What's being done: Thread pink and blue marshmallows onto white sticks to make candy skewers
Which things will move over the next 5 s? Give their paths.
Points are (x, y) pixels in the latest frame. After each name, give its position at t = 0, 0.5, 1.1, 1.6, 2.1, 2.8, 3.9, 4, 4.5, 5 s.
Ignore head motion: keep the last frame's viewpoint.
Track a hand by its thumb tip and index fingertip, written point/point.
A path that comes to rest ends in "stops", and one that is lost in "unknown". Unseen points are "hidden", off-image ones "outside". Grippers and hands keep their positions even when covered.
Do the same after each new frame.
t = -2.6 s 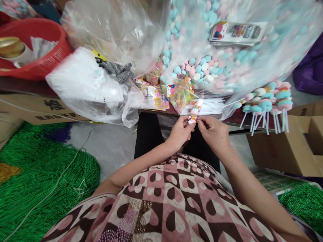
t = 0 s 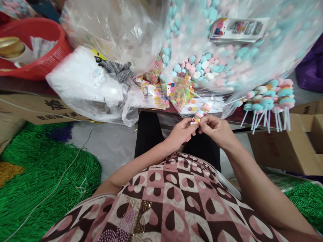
marshmallow skewer on white stick: (200, 114) (200, 115) (199, 114) (198, 114) (200, 115) (196, 96) (198, 88) (195, 87) (189, 84) (175, 100)
clear printed candy wrapper: (200, 114) (200, 115) (199, 112) (198, 112) (201, 113) (197, 93) (199, 84) (195, 84) (188, 82) (174, 98)
left hand: (198, 123)/(198, 123) (197, 124)/(197, 122) (200, 124)/(196, 126) (197, 124)/(197, 127) (197, 122)/(195, 120) (199, 101)/(192, 99) (187, 105)/(191, 102) (186, 106)/(191, 104) (178, 94)/(181, 93) (174, 87)/(180, 86)
right hand: (199, 124)/(201, 126) (199, 128)/(199, 130) (201, 128)/(200, 130) (201, 125)/(200, 127) (199, 130)/(197, 132) (189, 120)/(186, 118) (191, 121)/(188, 119) (192, 120)/(188, 118) (198, 114)/(192, 110) (199, 117)/(194, 113)

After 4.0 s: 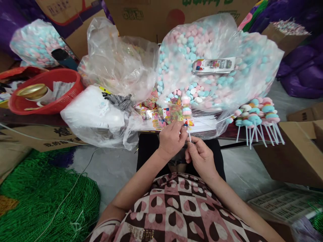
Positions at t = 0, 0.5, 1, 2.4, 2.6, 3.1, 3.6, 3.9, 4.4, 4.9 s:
marshmallow skewer on white stick: (187, 112) (181, 110) (171, 125) (176, 134) (178, 134) (184, 130) (187, 130) (189, 132) (200, 125) (162, 128)
clear printed candy wrapper: (186, 110) (180, 109) (169, 123) (176, 132) (178, 131) (184, 129) (187, 128) (190, 130) (200, 123) (161, 126)
left hand: (182, 128)/(186, 126) (172, 120)/(175, 118) (169, 114)/(173, 113) (177, 122)/(184, 119) (178, 121)/(186, 121) (185, 136)/(186, 126) (185, 136)/(181, 135) (187, 137)/(184, 135) (180, 136)/(182, 132) (162, 114)/(163, 112)
right hand: (188, 142)/(185, 140) (193, 136)/(188, 131) (193, 139)/(189, 134) (184, 143)/(179, 142) (187, 141)/(183, 141) (189, 137)/(186, 137) (188, 141)/(188, 140) (192, 129)/(187, 130) (196, 125)/(191, 124) (187, 146)/(185, 147)

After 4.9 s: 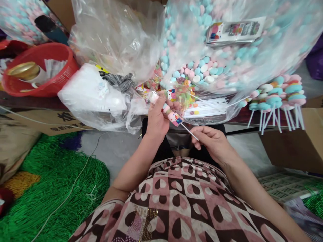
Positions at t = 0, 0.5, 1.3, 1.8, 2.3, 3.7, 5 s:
marshmallow skewer on white stick: (166, 110) (179, 116) (172, 113) (174, 111) (181, 104) (210, 123) (200, 115)
clear printed candy wrapper: (165, 108) (178, 114) (171, 112) (174, 111) (181, 104) (210, 123) (200, 115)
left hand: (167, 93)/(167, 92) (183, 101)/(183, 102) (170, 94)/(170, 97) (185, 100)/(184, 106) (195, 117)/(195, 125) (205, 136)/(194, 148) (197, 131)/(195, 138)
right hand: (193, 130)/(190, 131) (191, 129)/(193, 135) (203, 132)/(203, 134) (188, 134)/(183, 138) (195, 128)/(190, 135) (229, 105)/(224, 95) (216, 110)/(206, 108)

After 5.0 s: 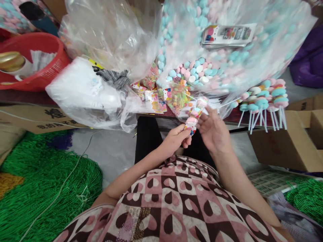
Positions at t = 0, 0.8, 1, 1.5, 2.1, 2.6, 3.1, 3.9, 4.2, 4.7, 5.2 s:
marshmallow skewer on white stick: (195, 114) (195, 112) (195, 110) (193, 109) (186, 111) (182, 114) (186, 116) (112, 97) (116, 98) (130, 98) (132, 98)
clear printed candy wrapper: (195, 114) (195, 112) (195, 110) (193, 109) (186, 110) (182, 111) (187, 113) (111, 94) (115, 96) (129, 96) (130, 96)
left hand: (192, 129)/(190, 136) (186, 124)/(186, 121) (184, 123)/(184, 121) (188, 127)/(187, 125) (188, 123)/(193, 127) (184, 124)/(186, 129) (186, 129)/(187, 135) (122, 104)/(126, 110) (125, 107)/(130, 111) (137, 102)/(142, 106) (140, 103)/(145, 107)
right hand: (210, 109)/(200, 107) (188, 125)/(186, 130) (186, 125)/(184, 131) (188, 123)/(187, 125) (188, 124)/(186, 128) (183, 130)/(182, 131) (184, 117)/(181, 115) (151, 88)/(147, 88) (151, 91)/(149, 91) (152, 92)/(153, 94) (160, 88)/(160, 89)

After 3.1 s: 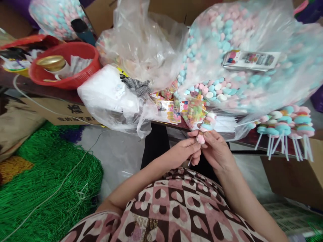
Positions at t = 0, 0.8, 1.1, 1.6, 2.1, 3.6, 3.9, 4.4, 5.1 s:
marshmallow skewer on white stick: (204, 130) (137, 103) (139, 105) (150, 105) (152, 106) (180, 105) (176, 104) (179, 104) (185, 106)
clear printed candy wrapper: (205, 128) (136, 100) (138, 103) (149, 103) (151, 104) (180, 104) (176, 103) (179, 103) (186, 104)
gold twist tie: hidden hidden hidden hidden (176, 99) (189, 118) (180, 119) (181, 115) (185, 121)
left hand: (203, 143)/(202, 150) (145, 111)/(146, 116) (146, 113)/(149, 117) (157, 111)/(160, 114) (159, 112)/(162, 116) (179, 114)/(183, 123) (176, 111)/(181, 120) (182, 116)/(180, 124) (182, 115)/(182, 126)
right hand: (202, 132)/(198, 129) (170, 99)/(166, 98) (168, 101)/(166, 101) (169, 101)/(169, 103) (178, 100)/(177, 100) (180, 118)/(182, 112) (180, 121)/(177, 125) (188, 120)/(186, 120) (189, 121)/(187, 123)

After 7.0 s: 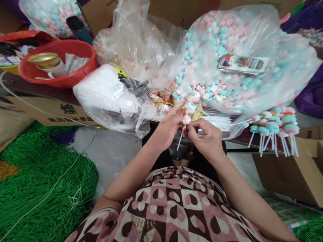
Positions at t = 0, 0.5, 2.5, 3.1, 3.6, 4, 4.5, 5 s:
marshmallow skewer on white stick: (189, 111) (182, 116) hidden hidden hidden hidden hidden hidden
clear printed candy wrapper: (189, 109) (181, 114) hidden hidden hidden hidden hidden hidden
clear printed candy wrapper: hidden hidden (183, 113) (173, 113) (172, 116) (171, 116) (194, 122) (208, 140)
left hand: (184, 111)/(188, 106) (168, 107)/(188, 126) (205, 136)/(210, 134) (172, 112)/(172, 112) (175, 114)/(172, 115) (175, 113)/(173, 114) (201, 117)/(196, 118) (214, 137)/(209, 135)
right hand: (192, 126)/(189, 130) (189, 120)/(184, 124) (252, 195)/(249, 194) (203, 138)/(195, 136) (198, 137)/(191, 135) (194, 136)/(189, 134) (201, 120)/(198, 119) (217, 131)/(217, 143)

